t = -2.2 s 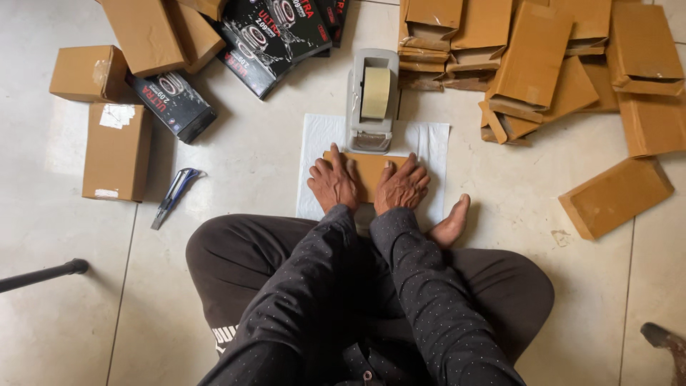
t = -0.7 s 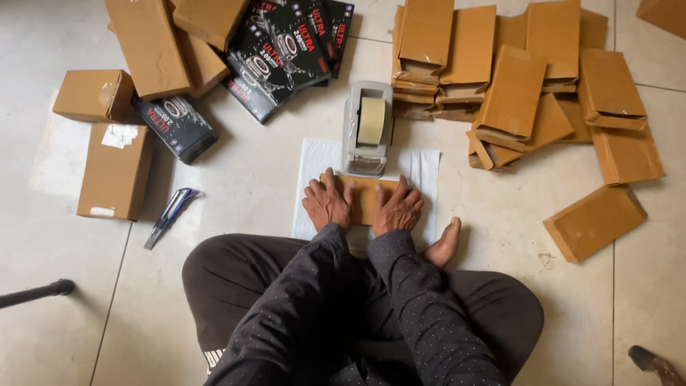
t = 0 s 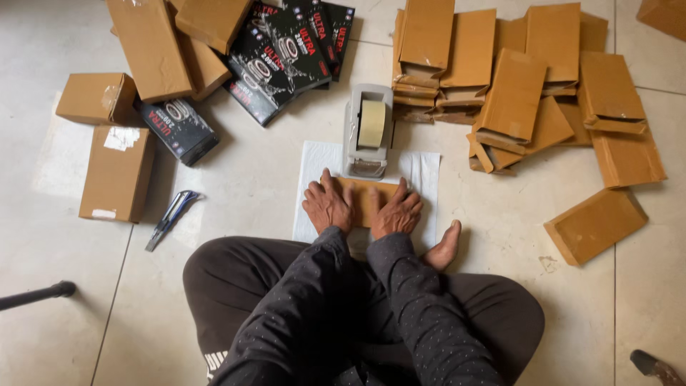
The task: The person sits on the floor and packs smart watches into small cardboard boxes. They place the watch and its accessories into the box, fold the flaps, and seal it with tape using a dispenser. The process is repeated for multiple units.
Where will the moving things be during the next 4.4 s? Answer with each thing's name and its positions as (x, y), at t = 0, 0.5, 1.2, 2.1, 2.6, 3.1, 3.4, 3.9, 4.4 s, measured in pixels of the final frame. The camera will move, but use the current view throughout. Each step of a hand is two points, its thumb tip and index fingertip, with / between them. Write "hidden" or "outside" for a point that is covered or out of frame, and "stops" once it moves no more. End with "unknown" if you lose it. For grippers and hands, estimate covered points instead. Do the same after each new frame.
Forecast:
brown cardboard box: (363, 203) (365, 204) (364, 224) (367, 205) (366, 226) (318, 229) (308, 302) (220, 238) (116, 7)
left hand: (353, 181)/(327, 166) (351, 182)/(340, 164) (335, 241)/(339, 182) (341, 194)/(332, 186) (339, 187)/(320, 194) (325, 209)/(313, 180) (308, 252)/(317, 213) (242, 216)/(253, 211) (120, 53)/(146, 60)
right hand: (376, 188)/(402, 177) (376, 190)/(399, 174) (383, 241)/(386, 187) (380, 191)/(401, 187) (396, 192)/(418, 196) (358, 202)/(379, 195) (374, 198)/(377, 189) (372, 187)/(371, 170) (348, 236)/(354, 228)

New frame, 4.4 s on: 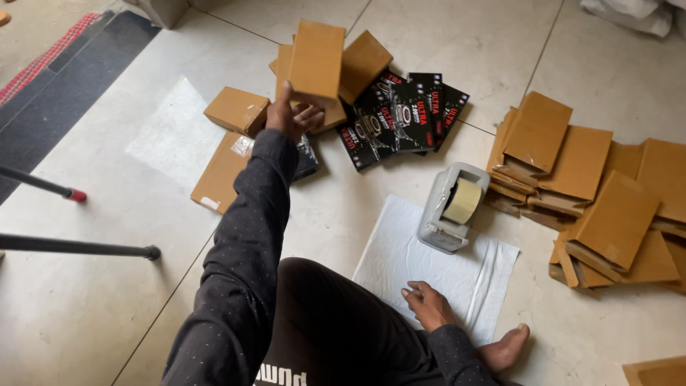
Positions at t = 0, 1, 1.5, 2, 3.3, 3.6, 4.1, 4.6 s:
brown cardboard box: (316, 62) (393, 75) stops
black ULTRA watch box lid: (413, 116) (413, 116) (412, 124) (434, 249) (412, 237) (416, 239) (412, 248) (406, 250)
white watch box tray: hidden hidden hidden hidden (410, 241) (413, 247) (418, 257) (420, 255)
left hand: (291, 89)/(301, 98) (397, 149)/(400, 164) (386, 146)/(394, 150) (393, 272)/(387, 273) (414, 247)/(404, 255) (418, 250)/(408, 243) (418, 252)/(395, 229) (411, 248)/(395, 232)
right hand: (405, 293)/(410, 288) (400, 287)/(410, 280) (400, 277)/(409, 275) (429, 252)/(425, 245) (410, 261)/(409, 247) (415, 267)/(431, 234) (425, 272)/(419, 238) (422, 265)/(413, 245)

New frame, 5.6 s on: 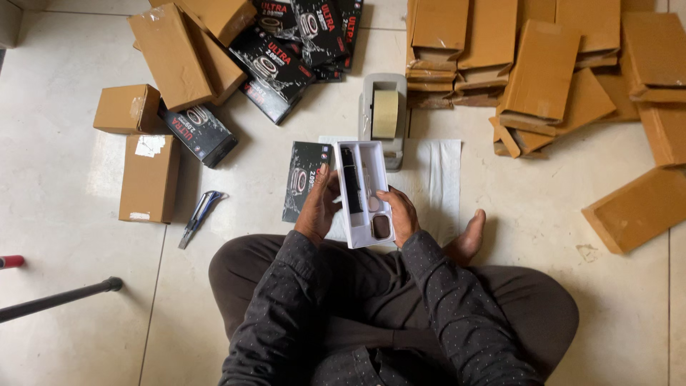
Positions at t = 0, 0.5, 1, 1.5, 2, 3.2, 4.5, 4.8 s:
white watch box tray: (364, 193) (355, 198) (345, 188) (338, 209) (362, 156) (320, 163) (367, 193) (368, 194)
smart watch body: (381, 226) (370, 224) (376, 216) (376, 216) (376, 216) (383, 210) (426, 182) (435, 187)
long black watch strap: (350, 182) (356, 175) (362, 168) stops
short black watch strap with buckle: (347, 161) (351, 170) (354, 178) stops
left hand: (328, 172)/(348, 172) (369, 175)/(328, 186) (348, 164)/(334, 168) (351, 190)/(360, 203) (317, 152)/(345, 153) (309, 151)/(316, 152) (359, 180)/(364, 184) (359, 181)/(365, 184)
right hand: (384, 193)/(374, 194) (392, 193)/(395, 196) (411, 185)/(409, 185) (376, 211)/(378, 167) (387, 190)/(381, 192) (373, 213)/(378, 207) (467, 151)/(428, 169) (461, 157)/(432, 171)

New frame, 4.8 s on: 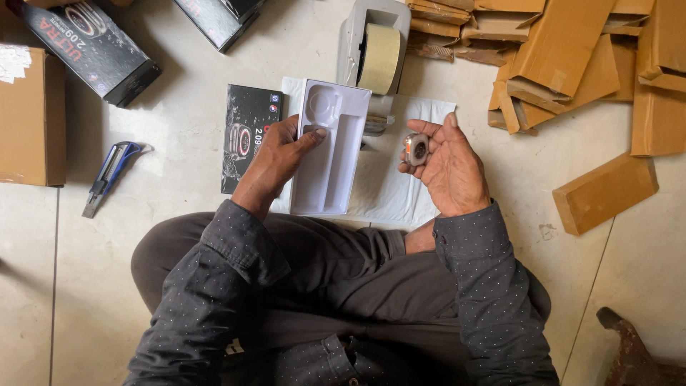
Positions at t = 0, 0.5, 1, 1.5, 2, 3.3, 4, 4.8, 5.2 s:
white watch box tray: (331, 148) (332, 148) (328, 148) (331, 150) (330, 148) (334, 157) (336, 195) (368, 191) (364, 186)
smart watch body: (416, 149) (431, 149) (414, 157) (426, 159) (429, 153) (418, 123) (373, 142) (360, 141) (366, 137)
left hand: (324, 131)/(326, 134) (324, 132)/(325, 135) (322, 130)/(324, 133) (323, 131)/(324, 134) (323, 130)/(325, 132) (325, 139)/(327, 140) (332, 165)/(345, 149) (361, 176)/(370, 149) (349, 172)/(361, 143)
right hand: (458, 119)/(413, 127) (454, 126)/(410, 128) (440, 132)/(406, 135) (478, 129)/(429, 129) (477, 126)/(430, 125) (421, 138)/(404, 133) (382, 144)/(376, 128) (364, 160)/(368, 144) (397, 138)/(400, 138)

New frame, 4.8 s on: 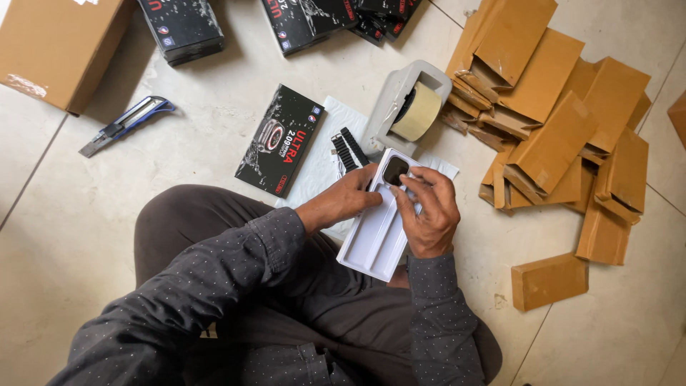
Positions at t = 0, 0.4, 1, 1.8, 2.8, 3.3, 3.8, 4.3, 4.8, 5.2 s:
white watch box tray: (381, 216) (379, 210) (308, 103) (311, 103) (314, 98) (332, 115) (384, 171) (314, 95) (263, 75) (263, 75)
smart watch body: (396, 170) (394, 168) (280, 56) (283, 59) (280, 56) (306, 76) (367, 132) (273, 57) (206, 41) (206, 42)
white charging cable: hidden hidden (345, 180) (346, 205) (375, 184) (406, 170) (381, 177) (306, 110) (260, 92) (262, 91)
long black watch strap: (355, 147) (355, 147) (355, 147) (355, 147) (355, 147) (355, 147) (355, 147) (355, 147) (356, 156) (368, 174)
left hand: (380, 200)/(392, 180) (371, 194)/(387, 172) (281, 87)/(286, 77) (287, 94)/(291, 82) (286, 91)/(288, 80) (311, 111)/(310, 97) (364, 169)/(368, 139) (295, 91)/(278, 74) (236, 77)/(217, 55) (236, 75)/(219, 54)
right hand: (394, 187)/(404, 175) (427, 178)/(431, 179) (374, 191)/(371, 178) (358, 200)/(347, 195) (373, 202)/(386, 192) (404, 186)/(414, 177) (387, 189)/(389, 188) (418, 174)/(415, 184) (362, 188)/(360, 178) (380, 191)/(382, 190)

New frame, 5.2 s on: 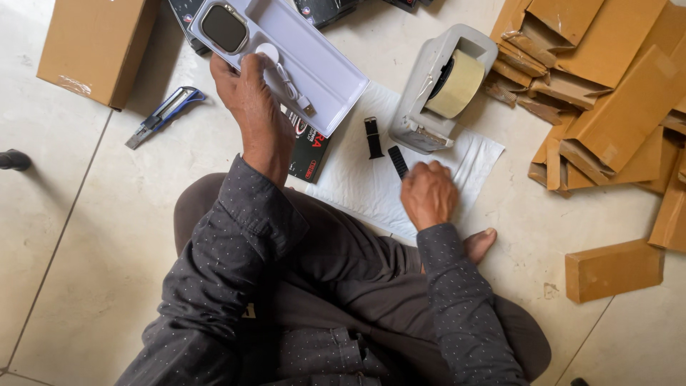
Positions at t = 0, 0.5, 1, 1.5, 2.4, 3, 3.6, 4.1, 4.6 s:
white watch box tray: (284, 58) (299, 68) (307, 74) (371, 118) (403, 147) (292, 60) (318, 74) (356, 108) (398, 144)
smart watch body: (224, 27) (249, 35) (259, 37) (339, 76) (380, 103) (239, 23) (274, 33) (331, 61) (383, 94)
white charging cable: (284, 75) (298, 85) (305, 91) (361, 129) (393, 157) (296, 77) (312, 93) (349, 120) (382, 151)
long black watch strap: (399, 163) (393, 161) (398, 171) (475, 149) (416, 144) (325, 60) (343, 86) (378, 124) (410, 182)
short black watch strap with buckle: (373, 138) (373, 138) (373, 138) (373, 138) (373, 138) (363, 160) (380, 177) (408, 165) (419, 149)
left hand: (256, 60)/(238, 39) (275, 67)/(264, 51) (280, 70)/(273, 55) (347, 106)/(343, 91) (385, 139)/(385, 125) (269, 62)/(264, 48) (292, 74)/(293, 61) (336, 100)/(338, 88) (382, 128)/(387, 120)
right hand: (413, 176)/(415, 175) (382, 190)/(387, 191) (395, 187)/(410, 170) (471, 155)/(482, 147) (428, 164)/(435, 165) (386, 180)/(360, 159) (390, 184)/(395, 171) (416, 167)/(424, 159) (410, 162)/(429, 151)

